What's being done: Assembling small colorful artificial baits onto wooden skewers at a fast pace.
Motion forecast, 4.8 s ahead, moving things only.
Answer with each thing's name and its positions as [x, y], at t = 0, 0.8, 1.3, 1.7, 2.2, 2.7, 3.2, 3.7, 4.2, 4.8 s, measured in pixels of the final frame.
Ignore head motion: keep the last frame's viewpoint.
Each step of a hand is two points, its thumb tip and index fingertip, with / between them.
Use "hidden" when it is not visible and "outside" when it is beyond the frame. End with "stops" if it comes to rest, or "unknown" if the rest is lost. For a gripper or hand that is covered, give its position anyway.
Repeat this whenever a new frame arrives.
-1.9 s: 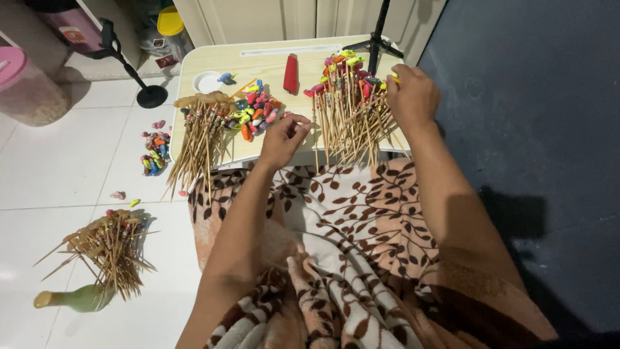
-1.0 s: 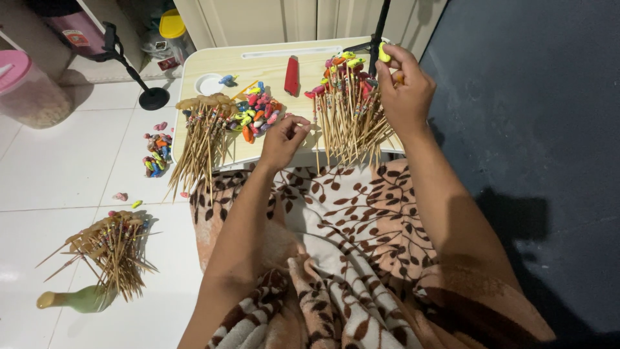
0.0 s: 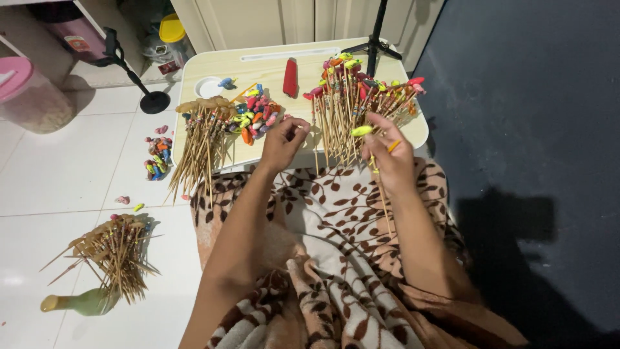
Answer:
neon yellow rubber bait cover: [361, 131] [349, 147] [345, 150] stops
wooden skewer with brown head: [380, 186] [403, 162] [399, 135] [394, 109] [402, 113] [405, 139] [401, 115] [405, 124] [403, 130] [403, 158]
small orange pick tool: [393, 146] [384, 165] [392, 161] [368, 151] [369, 161] [357, 157] [360, 157] [356, 153] [354, 157] hidden
left hand: [307, 130]/[308, 126] [345, 153]/[348, 141] [347, 160]/[347, 144] [344, 155]/[343, 140] [347, 161]/[346, 145] [344, 163]/[344, 145] [345, 161]/[343, 143] [346, 159]/[344, 140] [344, 162]/[343, 143] [345, 159]/[350, 143]
right hand: [367, 136]/[371, 114] [388, 136]/[364, 128] [387, 146]/[380, 137] [369, 155]/[365, 141] [360, 155]/[361, 155] [363, 157]/[357, 155] [360, 155]/[356, 150] [363, 154]/[355, 149] [359, 160]/[354, 157] [355, 161]/[351, 161]

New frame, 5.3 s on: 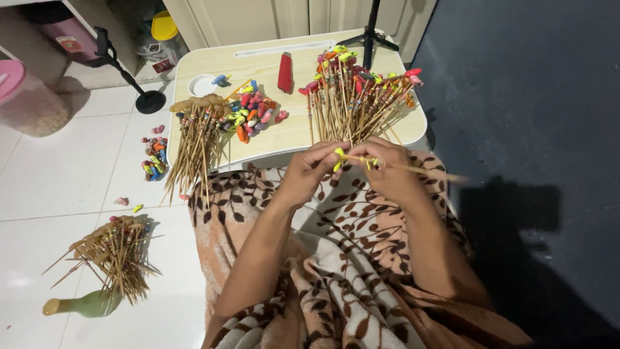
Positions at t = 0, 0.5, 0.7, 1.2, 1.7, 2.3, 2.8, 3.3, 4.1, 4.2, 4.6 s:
neon yellow rubber bait cover: [339, 154] [335, 145] [335, 144] [340, 152] [344, 151] [339, 149] [340, 144] [345, 142] [346, 149] [345, 150] [342, 157]
wooden skewer with brown head: [399, 167] [392, 122] [372, 143] [381, 196] [395, 183] [405, 164] [400, 168] [405, 168] [380, 192] [376, 194] [335, 169]
small orange pick tool: hidden [368, 165] [368, 163] [368, 156] [360, 158] hidden hidden hidden [378, 146] [375, 145] hidden
left hand: [336, 153]/[343, 141] [338, 153]/[336, 138] [343, 151]/[342, 135] [338, 155]/[348, 139] [341, 157]/[348, 145] [345, 155]/[344, 144] [346, 150]/[350, 139] [348, 150]/[348, 136] [349, 159]/[351, 131] [349, 159]/[353, 135] [340, 161]/[344, 149]
right hand: [356, 160]/[349, 158] [349, 153]/[345, 155] [350, 154]/[348, 155] [352, 162]/[353, 157] [361, 160]/[360, 156] [353, 159]/[350, 159] [350, 155]/[348, 146] [352, 150]/[352, 139] [355, 145]/[357, 142] [354, 144]/[355, 144] [352, 143]/[349, 153]

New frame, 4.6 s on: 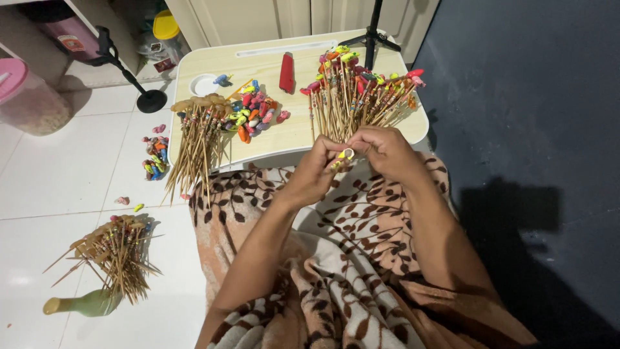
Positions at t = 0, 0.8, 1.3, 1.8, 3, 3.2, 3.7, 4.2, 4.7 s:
neon yellow rubber bait cover: [343, 155] [338, 144] [344, 145] [342, 141] [345, 157] [345, 159] [347, 160] [347, 158] [352, 141]
wooden skewer with brown head: [335, 167] [349, 162] [357, 155] [389, 135] [311, 135] [302, 137] [319, 144] [321, 146] [330, 138]
small orange pick tool: hidden hidden [346, 159] [348, 159] [369, 148] [366, 148] [366, 143] [364, 142] [371, 132]
left hand: [341, 158]/[345, 146] [342, 150]/[334, 138] [341, 147]/[339, 141] [345, 145]/[338, 150] [343, 168]/[339, 144] [348, 168]/[346, 155] [349, 169]/[350, 153] [351, 168]/[353, 152] [353, 155]/[352, 125]
right hand: [352, 141]/[350, 151] [335, 154]/[334, 143] [333, 153]/[351, 156] [335, 156]/[351, 163] [350, 155]/[341, 147] [351, 155]/[346, 152] [351, 162]/[359, 159] [349, 159]/[353, 154] [354, 138]/[350, 134]

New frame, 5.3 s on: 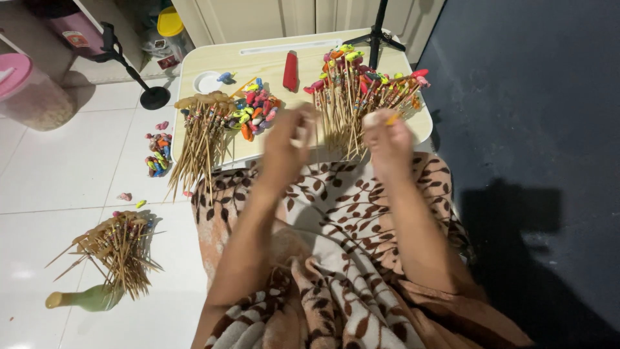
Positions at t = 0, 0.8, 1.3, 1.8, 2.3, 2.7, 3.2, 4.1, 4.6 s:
neon yellow rubber bait cover: [370, 119] [362, 127] [360, 128] [354, 135] [343, 141] [345, 145] [347, 149] [350, 132] [350, 142]
wooden skewer with brown head: [301, 131] [184, 157] [185, 152] [185, 152] hidden hidden hidden hidden hidden
small orange pick tool: [392, 119] [387, 126] [384, 128] [377, 138] [366, 147] [365, 143] [370, 145] [380, 143] [379, 151]
left hand: [313, 121]/[312, 105] [201, 97]/[197, 90] [204, 93]/[188, 88] [332, 133]/[328, 127] [350, 150]/[341, 142] [348, 148]/[332, 138] [351, 154]/[341, 146] [353, 140]/[345, 124] [347, 145]/[347, 138]
right hand: [378, 114]/[372, 114] [365, 127]/[368, 123] [365, 129]/[366, 126] [356, 137]/[357, 134] [345, 145]/[347, 138] [347, 146]/[343, 146] [354, 147]/[346, 151] [357, 139]/[347, 132] [342, 154]/[348, 147]

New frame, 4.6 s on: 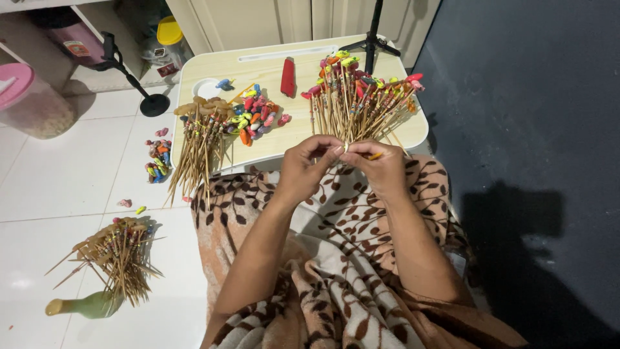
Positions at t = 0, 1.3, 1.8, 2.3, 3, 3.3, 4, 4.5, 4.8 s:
right hand: [339, 159]/[345, 152] [348, 157]/[354, 144] [352, 152]/[355, 120] [343, 152]/[342, 138] [349, 150]/[351, 141] [350, 150]/[352, 142] [351, 149]/[351, 145] [346, 154]/[346, 153] [348, 153]/[347, 151]

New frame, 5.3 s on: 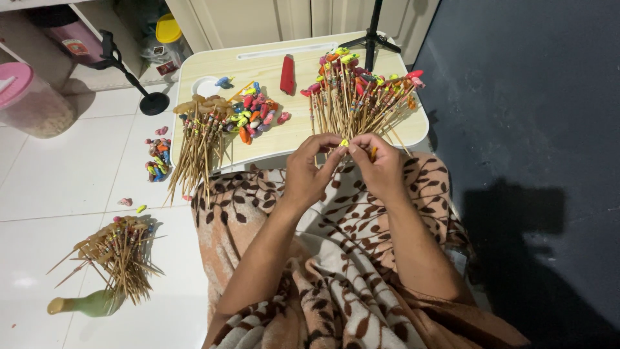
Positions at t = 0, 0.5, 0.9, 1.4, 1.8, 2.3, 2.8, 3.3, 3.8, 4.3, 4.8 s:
left hand: [344, 149]/[341, 141] [340, 148]/[339, 143] [342, 148]/[341, 138] [344, 151]/[345, 137] [347, 153]/[345, 144] [348, 152]/[341, 138] [343, 151]/[340, 142] [341, 147]/[337, 141] [341, 150]/[337, 141] [315, 141]/[328, 138] [334, 151]/[334, 142]

